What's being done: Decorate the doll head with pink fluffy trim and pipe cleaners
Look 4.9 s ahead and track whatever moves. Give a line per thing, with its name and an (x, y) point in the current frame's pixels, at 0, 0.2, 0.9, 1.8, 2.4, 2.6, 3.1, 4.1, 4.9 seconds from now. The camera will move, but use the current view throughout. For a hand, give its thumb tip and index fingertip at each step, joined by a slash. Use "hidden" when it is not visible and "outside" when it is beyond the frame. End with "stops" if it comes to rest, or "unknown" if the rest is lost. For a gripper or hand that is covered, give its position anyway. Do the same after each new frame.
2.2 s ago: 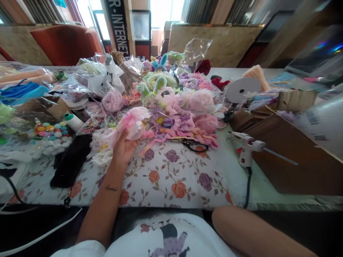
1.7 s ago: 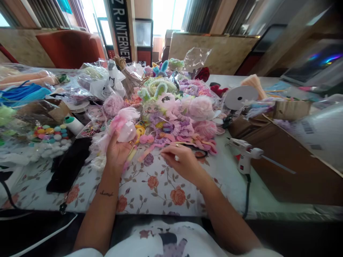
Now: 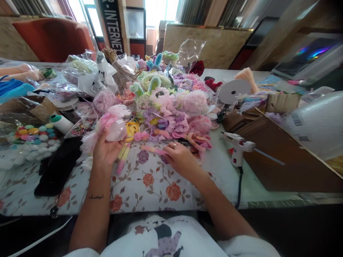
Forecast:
doll head with pink fluffy hair: (114, 125) (115, 125) (125, 127) (135, 133) (146, 139) (146, 140) (148, 142) stops
long pink and yellow fluffy pipe cleaner: (166, 153) (156, 151) (186, 164) stops
small pink pompom: (145, 136) (145, 136) hidden (139, 162) (142, 170) (142, 161) (140, 162) (147, 163) (146, 162)
left hand: (107, 126)/(110, 125) (108, 126)/(110, 125) (121, 131)/(123, 126) (132, 133)/(134, 132) (144, 137)/(148, 140) (147, 139)/(149, 141) (148, 142)/(147, 144) (150, 143)/(151, 146) (151, 146)/(154, 143)
right hand: (168, 153)/(165, 153) (151, 150)/(151, 151) (136, 130)/(141, 131) (144, 160)/(143, 162) (143, 161)/(145, 160) (146, 156)/(144, 155) (144, 158)/(146, 158) (149, 150)/(147, 151) (152, 150)/(154, 153)

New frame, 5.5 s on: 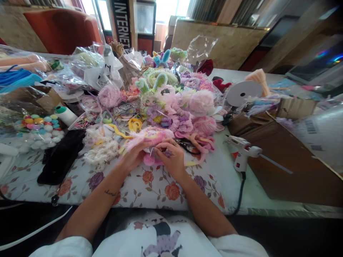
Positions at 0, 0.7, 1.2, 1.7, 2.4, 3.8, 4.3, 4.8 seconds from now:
doll head with pink fluffy hair: (152, 139) (151, 137) (150, 136) (151, 136) (151, 137) (131, 113) (118, 104) (110, 106)
small pink pompom: (149, 159) (148, 158) (149, 159) (148, 159) (149, 157) (154, 152) stops
right hand: (156, 147)/(155, 149) (153, 148)/(165, 148) (151, 151)/(164, 148) (150, 152)/(162, 141) (154, 143)/(163, 138) (150, 155)/(151, 150) (136, 135)/(137, 138) (151, 134)/(150, 135)

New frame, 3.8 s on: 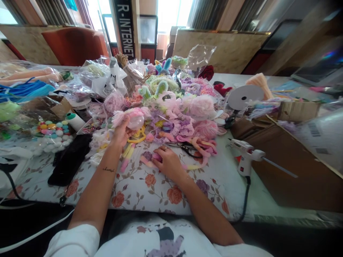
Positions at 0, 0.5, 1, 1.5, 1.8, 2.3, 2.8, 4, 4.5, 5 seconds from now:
doll head with pink fluffy hair: (135, 119) (122, 110) (115, 112) (133, 126) stops
small pink pompom: (156, 156) (157, 156) (157, 157) (157, 157) (157, 157) (149, 153) (141, 149) (150, 155) stops
thin white stick: hidden hidden (147, 133) (167, 145) (168, 145) (173, 140) (168, 146) (166, 147) (174, 150) (176, 150)
left hand: (129, 116)/(130, 118) (113, 114)/(117, 113) (105, 115)/(109, 114) (128, 124)/(128, 126) (121, 128)/(114, 125) (165, 152)/(163, 153) (148, 137)/(146, 138) (157, 148)/(155, 147) (160, 150)/(162, 151) (162, 151)/(163, 151)
right hand: (152, 159)/(153, 153) (139, 138)/(140, 142) (153, 138)/(153, 139) (173, 150)/(172, 152) (174, 151)/(173, 152) (178, 146)/(176, 146) (174, 149)/(172, 149) (173, 147)/(173, 147) (163, 150)/(162, 151) (165, 149)/(166, 151)

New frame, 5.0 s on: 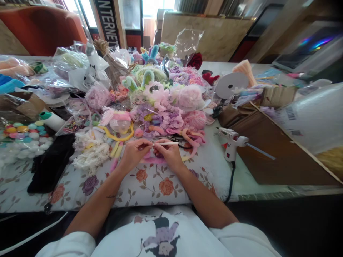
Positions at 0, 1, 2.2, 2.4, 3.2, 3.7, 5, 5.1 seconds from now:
small pink pompom: (142, 151) (144, 153) (139, 151) (138, 148) (133, 144) stops
thin white stick: (165, 143) (166, 142) (140, 138) (135, 135) (130, 133) stops
white hot glue gun: (233, 141) (233, 141) (233, 141) (233, 141) (167, 146) (164, 149) stops
left hand: (152, 146)/(152, 146) (151, 143)/(149, 142) (144, 139)/(142, 140) (140, 135)/(138, 135) (133, 132)/(135, 134) stops
right hand: (154, 144)/(155, 145) (157, 141)/(156, 142) (193, 138)/(190, 137) (240, 152)/(254, 153) (159, 157)/(157, 157) (157, 156)/(157, 163) stops

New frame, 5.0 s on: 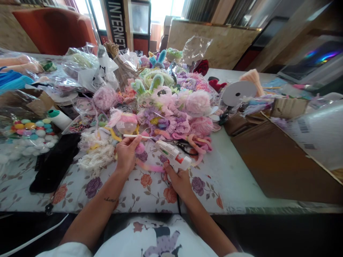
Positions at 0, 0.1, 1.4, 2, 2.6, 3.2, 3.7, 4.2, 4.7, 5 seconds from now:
small pink pompom: (139, 148) (139, 149) (141, 149) (147, 158) hidden hidden (144, 157) (147, 155) stops
thin white stick: (137, 136) (137, 136) (136, 136) (148, 144) (153, 149) (155, 149) (167, 139) (172, 139) (171, 141) (171, 142)
white hot glue gun: (174, 155) (175, 155) (251, 150) (243, 150) stops
left hand: (141, 136)/(141, 138) (141, 136)/(140, 137) (141, 136)/(139, 137) (156, 149)/(154, 150) (158, 154)/(156, 156) (158, 152)/(157, 159) (154, 147)/(153, 141) (153, 145)/(151, 145) (155, 146)/(154, 147) (155, 146)/(154, 147)
right hand: (165, 161)/(165, 170) (165, 161)/(165, 170) (237, 152)/(237, 159) (237, 164)/(237, 169) (158, 157)/(164, 153) (156, 156)/(161, 150) (165, 145)/(164, 142) (168, 141)/(168, 140) (167, 142)/(166, 142) (166, 143)/(166, 143)

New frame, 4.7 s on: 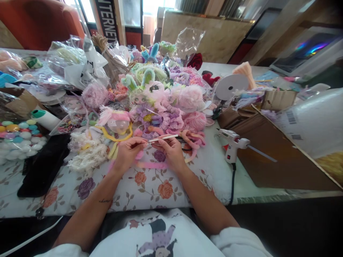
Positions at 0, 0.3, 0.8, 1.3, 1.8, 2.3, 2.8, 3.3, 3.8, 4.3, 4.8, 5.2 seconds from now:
thin white stick: (163, 138) (164, 138) (163, 140) (163, 140) (163, 140) (162, 140) (160, 146) (152, 145) stops
right hand: (159, 138)/(159, 139) (158, 139)/(159, 140) (158, 140)/(158, 140) (159, 140)/(159, 140) (158, 140)/(158, 140) (155, 142)/(156, 140) (154, 145)/(155, 140) (154, 147)/(154, 145) (154, 149)/(152, 144) (151, 147)/(151, 144) (151, 146)/(150, 147) (152, 147)/(151, 149)

